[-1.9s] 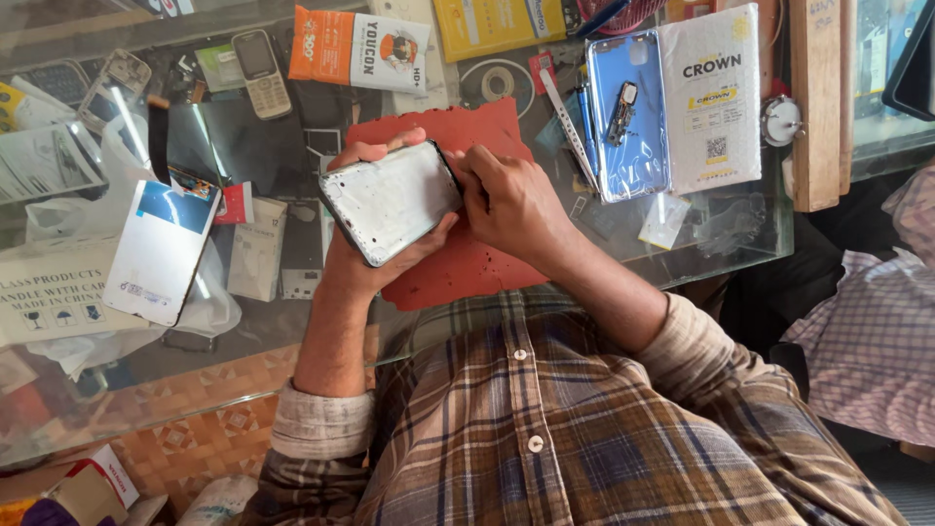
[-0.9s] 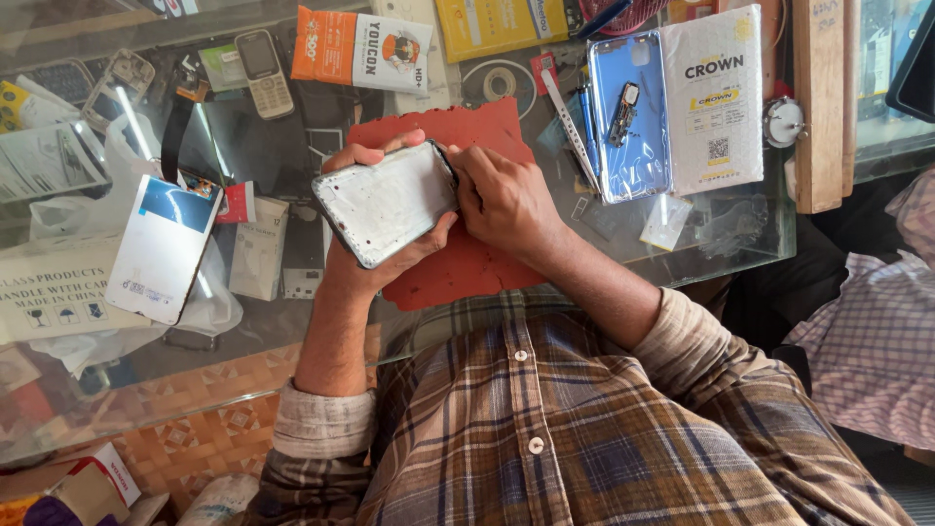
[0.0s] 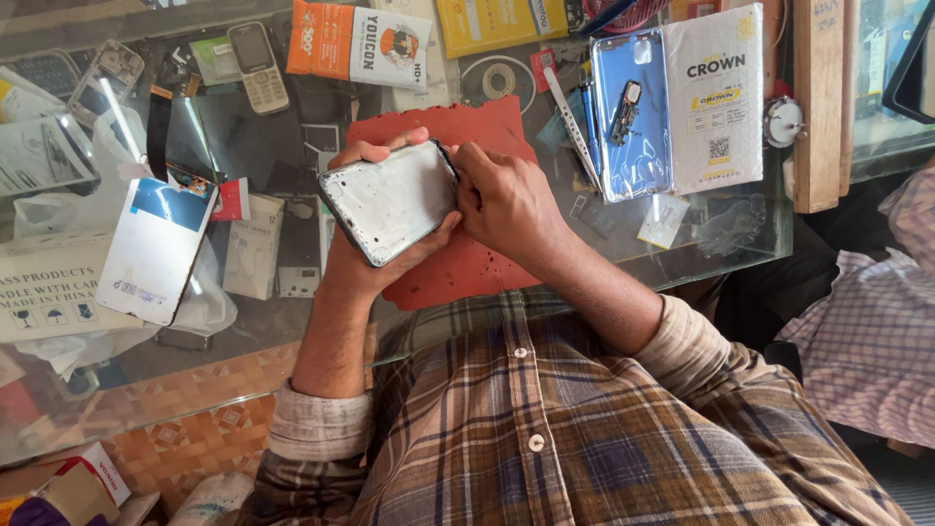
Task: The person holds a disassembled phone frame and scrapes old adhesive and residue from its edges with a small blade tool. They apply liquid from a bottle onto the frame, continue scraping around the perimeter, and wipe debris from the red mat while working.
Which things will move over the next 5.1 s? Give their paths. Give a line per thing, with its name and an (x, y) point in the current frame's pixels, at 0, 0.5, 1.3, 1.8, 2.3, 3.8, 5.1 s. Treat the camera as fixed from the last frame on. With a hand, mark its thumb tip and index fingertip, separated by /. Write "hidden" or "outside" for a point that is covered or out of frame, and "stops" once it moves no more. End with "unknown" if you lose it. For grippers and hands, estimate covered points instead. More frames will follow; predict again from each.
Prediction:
disassembled phone frame: (390, 202) (394, 203) (393, 204) (397, 206) (402, 210) (428, 240) (399, 219)
curved metal tweezers: (459, 164) (464, 165) (463, 166) (477, 186) (489, 207) (497, 220) hidden
left hand: (456, 221)/(388, 156) (461, 222)/(390, 155) (458, 225)/(389, 159) (458, 222)/(389, 158) (462, 223)/(396, 164) (472, 238)/(427, 216) (461, 232)/(399, 175)
right hand: (464, 180)/(460, 165) (472, 177)/(473, 170) (467, 177)/(457, 155) (473, 184)/(469, 169) (489, 207)/(488, 199) (495, 227)/(494, 224) (467, 185)/(471, 179)

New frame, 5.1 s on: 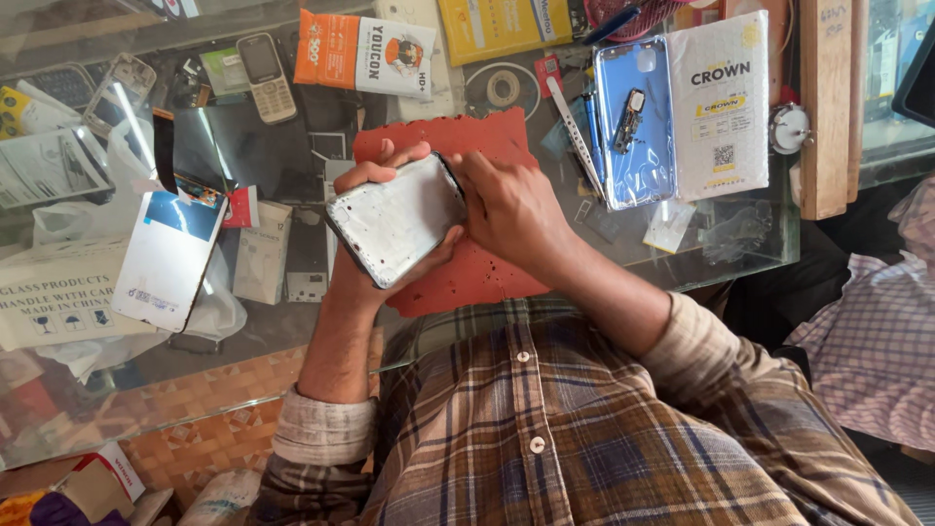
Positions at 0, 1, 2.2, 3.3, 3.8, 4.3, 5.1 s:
disassembled phone frame: (396, 218) (375, 140) (418, 174) stops
curved metal tweezers: hidden (475, 196) (474, 195) (460, 159) (463, 155) (463, 153) (472, 151)
left hand: (460, 229)/(393, 173) (390, 160)/(320, 101) (424, 187)/(363, 106) (428, 189)/(365, 105) stops
right hand: (464, 181)/(468, 175) (479, 208)/(471, 190) (478, 211)/(474, 199) (458, 164)/(460, 158) (462, 163)/(463, 156) (462, 161)/(460, 152) (460, 177)/(451, 143)

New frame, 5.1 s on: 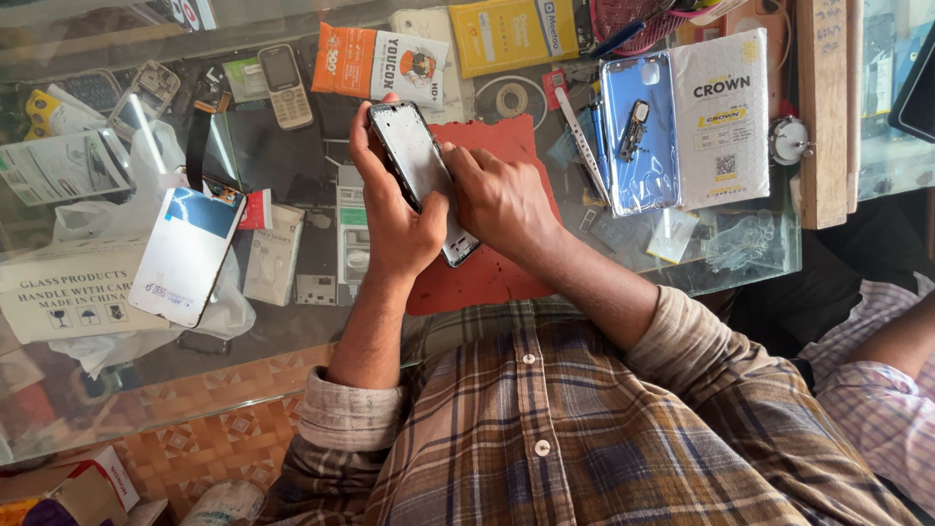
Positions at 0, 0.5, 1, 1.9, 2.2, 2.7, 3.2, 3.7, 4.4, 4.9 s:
disassembled phone frame: (422, 181) (425, 184) (441, 202) (441, 202) (442, 206) (445, 206) (444, 206) (445, 208) (449, 208) (455, 204)
curved metal tweezers: (468, 156) (473, 154) (479, 163) (472, 165) (471, 160) (468, 153) (465, 145) (467, 147) (477, 172) (484, 200)
left hand: (428, 192)/(367, 111) (427, 194)/(369, 111) (432, 190)/(403, 107) (429, 192)/(403, 111) (431, 196)/(406, 118) (433, 199)/(406, 120) (432, 199)/(407, 119) (434, 199)/(405, 121) (441, 191)/(404, 120) (444, 165)/(427, 111)
right hand: (457, 182)/(447, 149) (465, 158)/(464, 142) (476, 167)/(476, 160) (471, 173)/(471, 162) (468, 172)/(468, 161) (464, 160)/(457, 140) (466, 159)/(459, 144) (471, 166)/(458, 143) (475, 177)/(481, 177) (482, 205)/(482, 201)

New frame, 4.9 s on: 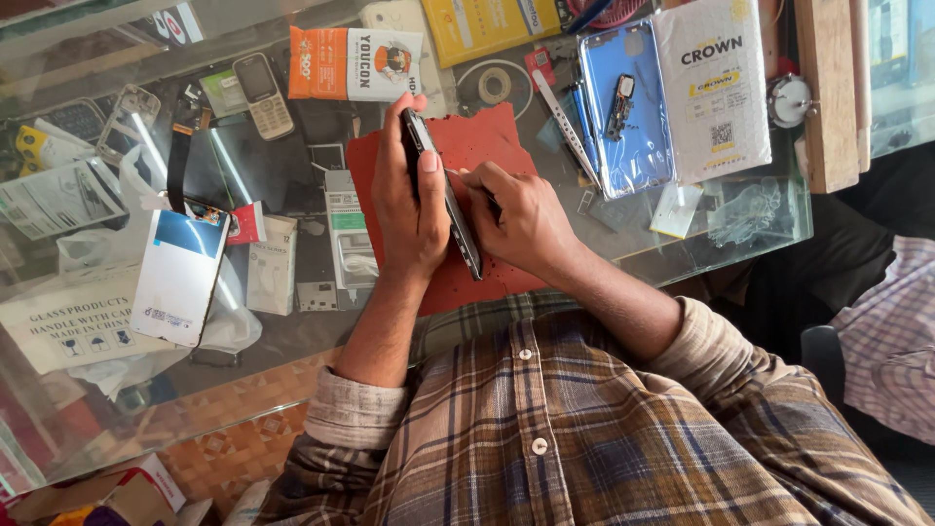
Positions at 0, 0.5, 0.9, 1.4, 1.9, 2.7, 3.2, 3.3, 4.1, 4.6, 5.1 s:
curved metal tweezers: (473, 186) (467, 184) (469, 184) (465, 171) (462, 165) (463, 172) (491, 186) (478, 158) (466, 165) (491, 170) (462, 147)
right hand: (471, 191)/(471, 187) (466, 189)/(470, 187) (465, 191)/(471, 190) (465, 177)/(466, 175) (459, 170)/(463, 167) (463, 176)/(465, 176) (487, 188)/(493, 189) (474, 161)/(480, 158) (466, 173)/(470, 171) (488, 174)/(497, 173) (463, 154)/(460, 147)

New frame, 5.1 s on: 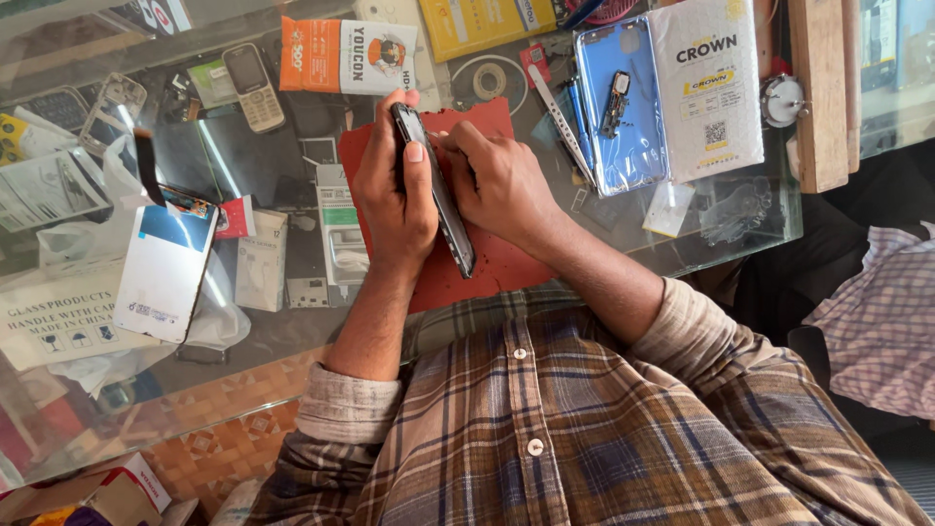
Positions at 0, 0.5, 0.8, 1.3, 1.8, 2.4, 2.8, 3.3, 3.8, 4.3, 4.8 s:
curved metal tweezers: (456, 148) (475, 210) (485, 173) (460, 146) (453, 151) (504, 196) (484, 185) (470, 171) (449, 150) (455, 161) (498, 131)
left hand: (412, 145)/(395, 92) (416, 142)/(397, 91) (409, 142)/(391, 88) (410, 146)/(395, 94) (413, 144)/(396, 92) (399, 148)/(384, 99) (410, 177)/(381, 114) (412, 174)/(381, 111) (412, 173)/(381, 111) (410, 170)/(379, 109) (398, 156)/(363, 121)
right hand: (456, 154)/(453, 147) (471, 220)/(481, 215) (482, 177)/(493, 178) (458, 151)/(455, 142) (452, 163)/(457, 154) (501, 201)/(503, 184) (475, 186)/(480, 174) (460, 172)/(464, 165) (453, 163)/(449, 148) (452, 167)/(462, 163) (497, 142)/(500, 126)

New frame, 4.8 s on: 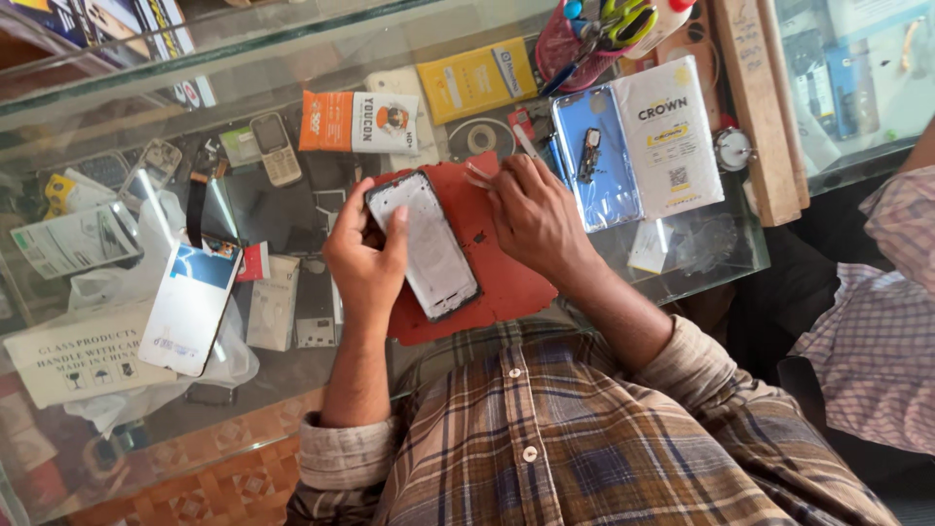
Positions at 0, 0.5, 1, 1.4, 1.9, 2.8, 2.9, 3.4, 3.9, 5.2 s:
disassembled phone frame: (424, 245) (427, 253) (429, 263) (428, 260) (432, 261) (420, 249) (419, 248) (411, 240) (404, 237) (432, 252)
small squeeze bottle with red cap: (659, 25) (672, 19) (543, 216) (525, 180) (487, 210) (510, 231) (512, 234) (534, 278) (517, 317) (484, 93)
left hand: (403, 209)/(372, 179) (411, 211)/(393, 186) (412, 215)/(404, 197) (408, 210)/(399, 190) (409, 212)/(400, 190) (400, 210)/(386, 181) (399, 209)/(385, 181) (390, 211)/(365, 182) (382, 214)/(358, 186) (416, 211)/(407, 200)
right hand: (493, 195)/(495, 181) (636, 4)/outside (535, 232)/(543, 182) (512, 190)/(523, 152) (477, 226)/(485, 183) (496, 247)/(508, 200) (497, 250)/(509, 206) (523, 289)/(530, 249) (511, 334)/(509, 292) (472, 108)/(492, 58)

